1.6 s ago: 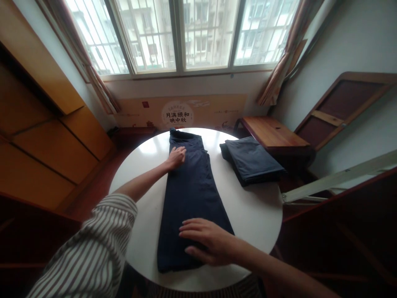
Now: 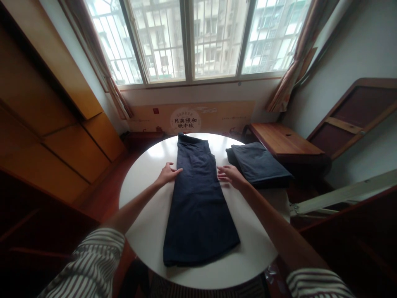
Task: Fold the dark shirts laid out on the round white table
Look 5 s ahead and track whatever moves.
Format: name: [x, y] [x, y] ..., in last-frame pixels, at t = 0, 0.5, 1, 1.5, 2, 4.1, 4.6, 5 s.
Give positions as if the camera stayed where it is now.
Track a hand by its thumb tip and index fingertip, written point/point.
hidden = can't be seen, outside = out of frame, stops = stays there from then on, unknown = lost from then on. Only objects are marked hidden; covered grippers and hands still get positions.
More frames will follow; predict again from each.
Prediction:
navy blue trousers: [197, 201] [198, 200] [198, 201] [199, 201] [196, 191] [194, 121] [200, 192] [200, 192]
left hand: [181, 170]/[174, 165] [180, 172]/[176, 175] [165, 191]/[177, 188] [179, 223]/[188, 224] [166, 195]/[166, 204] [174, 114]/[170, 112] [163, 208]/[177, 206] [195, 164]/[197, 160]
right hand: [215, 168]/[218, 169] [208, 173]/[213, 174] [224, 205]/[219, 187] [228, 216]/[221, 218] unknown

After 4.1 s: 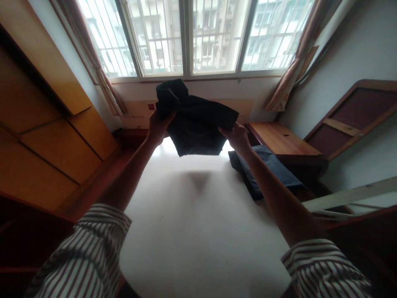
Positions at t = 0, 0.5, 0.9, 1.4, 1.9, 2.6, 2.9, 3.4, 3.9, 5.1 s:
navy blue trousers: [195, 122] [202, 204] [202, 204] [202, 204] [202, 204] [202, 204] [202, 205] [204, 209] [202, 209] [203, 199]
left hand: [173, 113]/[168, 110] [160, 225]/[177, 223] [195, 169]/[197, 163] [197, 165]/[198, 162] [197, 165]/[198, 163] [189, 160]/[186, 158] [185, 180]/[176, 169] [188, 185]/[185, 170] [174, 186]/[168, 159] [177, 198]/[178, 200]
right hand: [217, 129]/[220, 126] [247, 201]/[227, 201] [184, 238]/[175, 214] [215, 166]/[217, 169] [217, 166]/[216, 163] [215, 186]/[222, 172] [218, 178]/[222, 180] [218, 186]/[218, 182] [237, 185]/[233, 168] [229, 196]/[225, 195]

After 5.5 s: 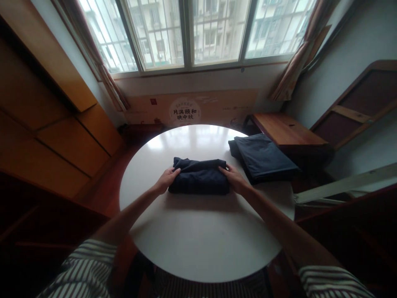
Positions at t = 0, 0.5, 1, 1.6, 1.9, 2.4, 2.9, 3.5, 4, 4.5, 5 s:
navy blue trousers: [199, 177] [199, 178] [197, 177] [192, 165] [208, 178] [216, 190] [216, 190] [214, 190] [253, 153] [264, 150] [262, 154]
left hand: [183, 169]/[184, 172] [181, 169]/[178, 158] [183, 164]/[178, 157] [179, 149]/[179, 151] [172, 157]/[168, 149] [210, 216]/[218, 196] [206, 208]/[212, 205] [209, 180]/[205, 179] [243, 153]/[229, 138] [256, 155]/[237, 144] [273, 180]/[276, 166]
right hand: [215, 167]/[216, 164] [213, 168]/[221, 151] [204, 173]/[209, 162] [197, 176]/[189, 160] [217, 164]/[214, 167] [212, 175]/[208, 164] [199, 163]/[200, 157] [218, 172]/[219, 167] [260, 139]/[258, 127] [267, 138]/[267, 130] [240, 143]/[238, 136]

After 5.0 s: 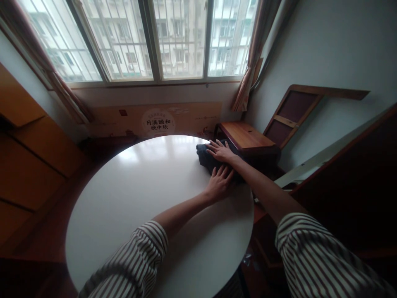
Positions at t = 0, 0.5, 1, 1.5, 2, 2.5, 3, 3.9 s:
left hand: [236, 183]/[237, 169] [236, 205]/[244, 193] [165, 182]/[167, 185] [166, 193]/[168, 176] [167, 205]/[166, 177] unknown
right hand: [207, 151]/[205, 144] [199, 139]/[200, 140] [182, 182]/[187, 188] [182, 184]/[183, 182] [178, 203]/[180, 176] [177, 204]/[181, 177] [177, 204]/[181, 178] [177, 199]/[179, 185]

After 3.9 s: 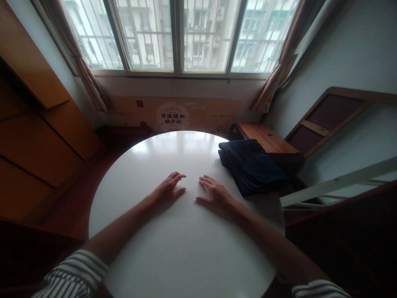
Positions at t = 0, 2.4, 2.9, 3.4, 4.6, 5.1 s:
navy blue trousers: [252, 166] [156, 161] [155, 161] [155, 161] [155, 161] hidden
slate grey garment: hidden [261, 165] [240, 176] hidden [168, 170] [168, 170]
black garment: hidden hidden [269, 173] [269, 173] [207, 193] [183, 160]
left hand: [184, 188]/[185, 180] [159, 171]/[160, 165] [178, 187]/[180, 163] unknown
right hand: [196, 199]/[197, 184] [240, 172]/[244, 170] [212, 178]/[206, 176] [228, 164]/[224, 164] [205, 184]/[204, 183] [239, 161]/[236, 159]

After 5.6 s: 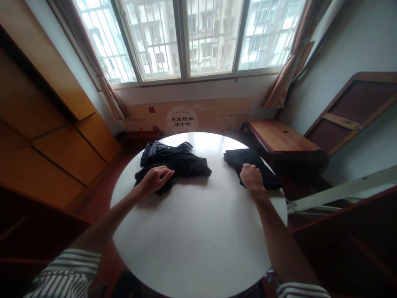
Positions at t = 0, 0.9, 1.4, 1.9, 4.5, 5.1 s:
black garment: [175, 167] [174, 170] [174, 170] [174, 170] [175, 226] [179, 213]
black garment: [251, 166] [162, 103] [154, 162] hidden [176, 179] [177, 174]
left hand: [173, 174]/[173, 178] [156, 97]/[160, 102] [165, 153]/[160, 159] unknown
right hand: [241, 167]/[240, 169] [241, 156]/[233, 163] [224, 163]/[221, 170] [217, 169]/[215, 176] [194, 190]/[185, 176] [189, 165]/[184, 160]

